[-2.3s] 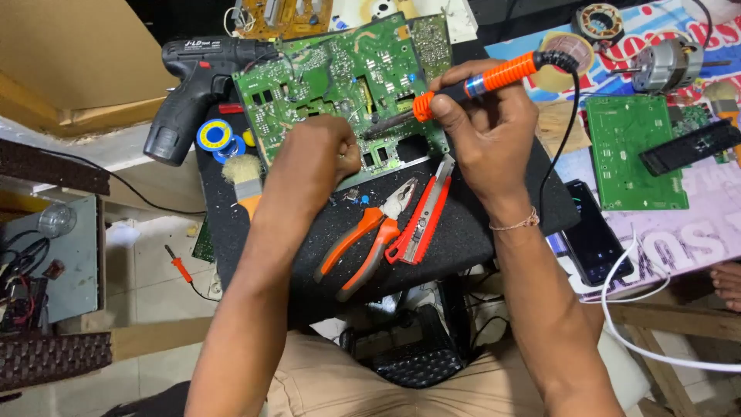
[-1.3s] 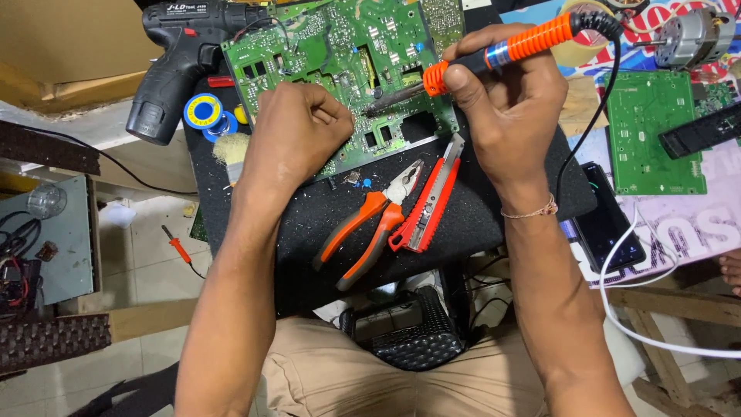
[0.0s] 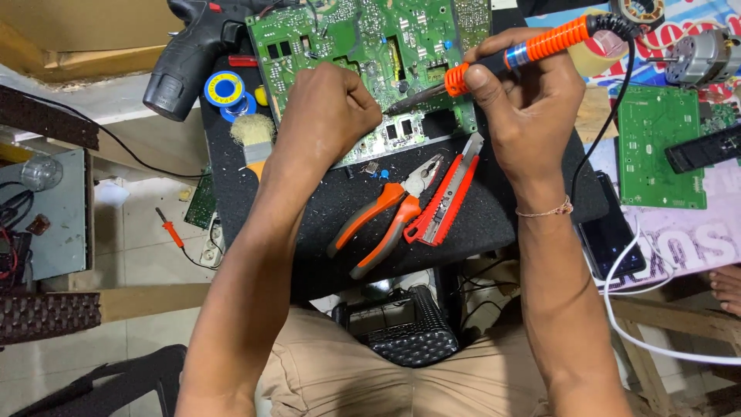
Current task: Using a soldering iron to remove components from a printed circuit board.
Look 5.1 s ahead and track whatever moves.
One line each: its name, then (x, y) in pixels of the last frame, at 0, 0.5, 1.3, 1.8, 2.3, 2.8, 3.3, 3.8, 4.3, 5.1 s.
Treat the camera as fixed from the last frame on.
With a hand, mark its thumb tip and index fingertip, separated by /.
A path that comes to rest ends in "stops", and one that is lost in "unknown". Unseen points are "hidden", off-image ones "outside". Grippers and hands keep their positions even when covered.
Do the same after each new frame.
right hand: (468, 72)/(493, 49) (466, 72)/(490, 52) (468, 70)/(492, 49) (465, 72)/(490, 49) (465, 71)/(486, 48) (466, 70)/(490, 50) (465, 72)/(490, 50) (461, 80)/(487, 56) (454, 82)/(479, 60) (483, 67)/(508, 45)

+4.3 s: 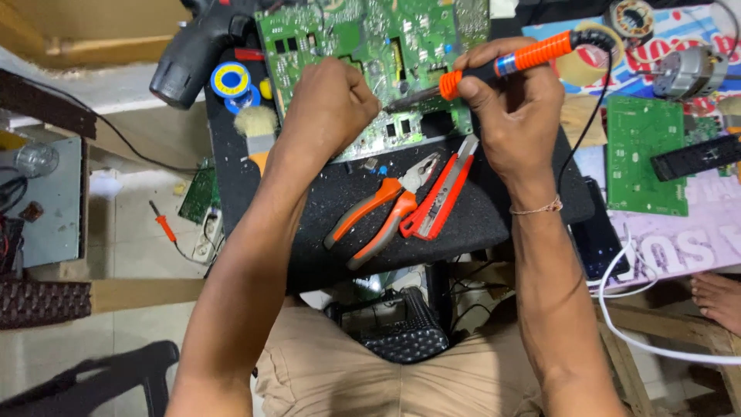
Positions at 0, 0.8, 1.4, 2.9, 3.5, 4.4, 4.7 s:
left hand: (364, 104)/(364, 114) (367, 100)/(363, 117) (368, 112)/(367, 107) (370, 105)/(373, 100) (366, 105)/(371, 100) (364, 92)/(370, 89) (367, 85)/(368, 79)
right hand: (453, 81)/(477, 62) (480, 68)/(504, 49) (477, 69)/(504, 49) (478, 75)/(504, 56) (473, 79)/(502, 61) (477, 76)/(505, 60) (481, 71)/(506, 56)

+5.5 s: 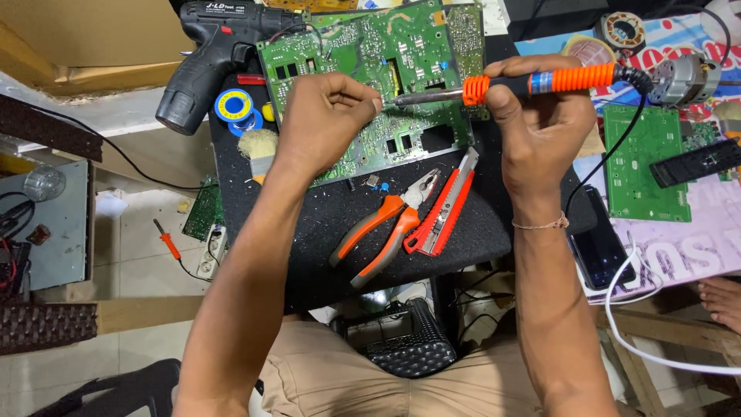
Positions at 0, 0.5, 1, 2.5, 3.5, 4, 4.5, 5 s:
right hand: (486, 89)/(515, 70) (480, 92)/(511, 74) (478, 94)/(509, 77) (472, 99)/(504, 80) (466, 101)/(498, 87) stops

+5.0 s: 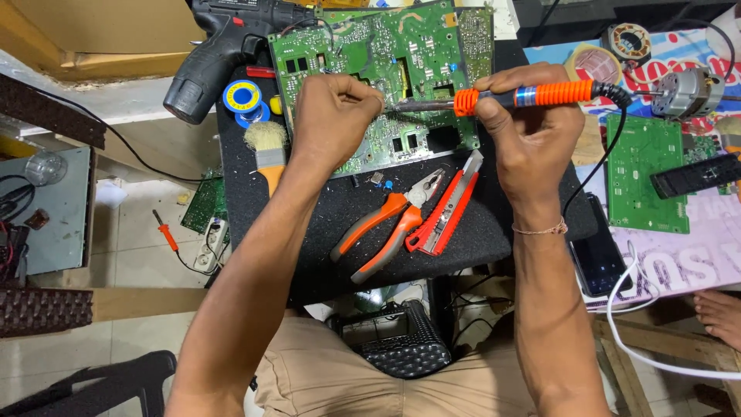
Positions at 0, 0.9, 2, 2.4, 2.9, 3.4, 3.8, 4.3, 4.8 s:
left hand: (373, 107)/(376, 102) (376, 103)/(377, 96) (383, 95)/(385, 83) (383, 93)/(384, 82) (370, 109)/(377, 98) (371, 105)/(372, 96) (362, 94)/(367, 88) (363, 101)/(367, 91) (383, 101)/(385, 93)
right hand: (474, 100)/(503, 88) (493, 90)/(524, 79) (517, 86)/(544, 81) (501, 97)/(526, 91) (512, 84)/(536, 78) (507, 87)/(540, 77) (512, 88)/(543, 81) (505, 88)/(536, 81) (506, 96)/(532, 85)

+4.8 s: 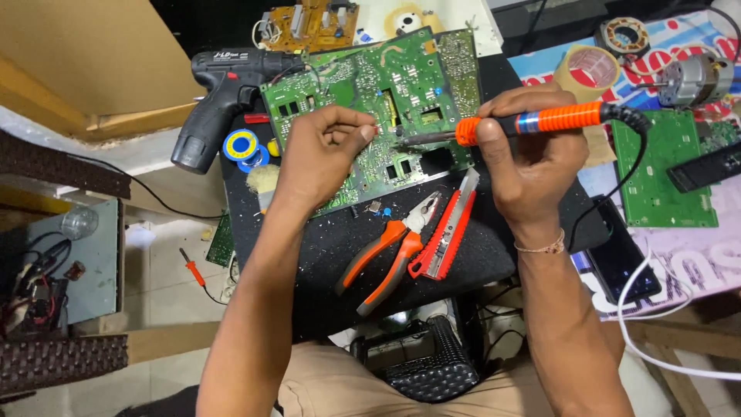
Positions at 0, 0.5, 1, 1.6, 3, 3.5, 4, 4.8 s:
left hand: (371, 135)/(372, 127) (370, 134)/(373, 125) (367, 137)/(368, 135) (370, 138)/(370, 137) (364, 137)/(367, 129) (352, 133)/(355, 126) (349, 125)/(353, 114) (349, 124)/(357, 113)
right hand: (482, 122)/(505, 109) (483, 117)/(509, 109) (472, 131)/(500, 124) (452, 143)/(476, 138) (451, 145)/(476, 140) (465, 138)/(488, 132) (480, 126)/(504, 118) (547, 160)/(572, 150)

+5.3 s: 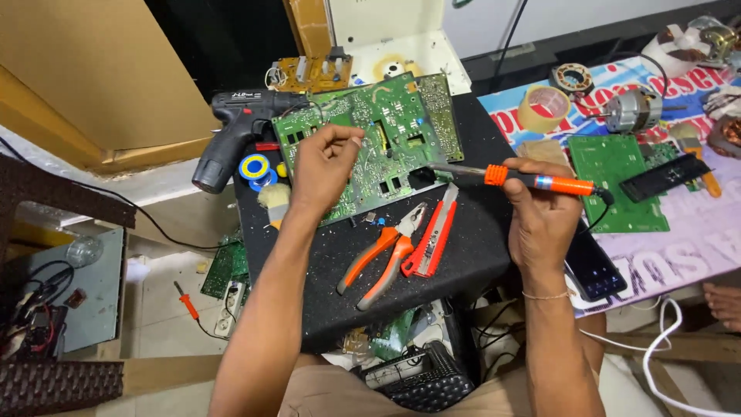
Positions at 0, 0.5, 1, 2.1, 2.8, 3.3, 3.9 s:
left hand: (355, 143)/(361, 135) (363, 157)/(369, 149) (363, 159)/(370, 150) (385, 154)/(390, 147) (388, 164)/(392, 154) (394, 162)/(396, 155) (394, 168)/(400, 160)
right hand: (506, 175)/(525, 169) (496, 175)/(514, 167) (492, 175)/(507, 167) (505, 182)/(517, 175) (507, 171)/(519, 166) (513, 169)/(523, 163) (507, 171)/(518, 169)

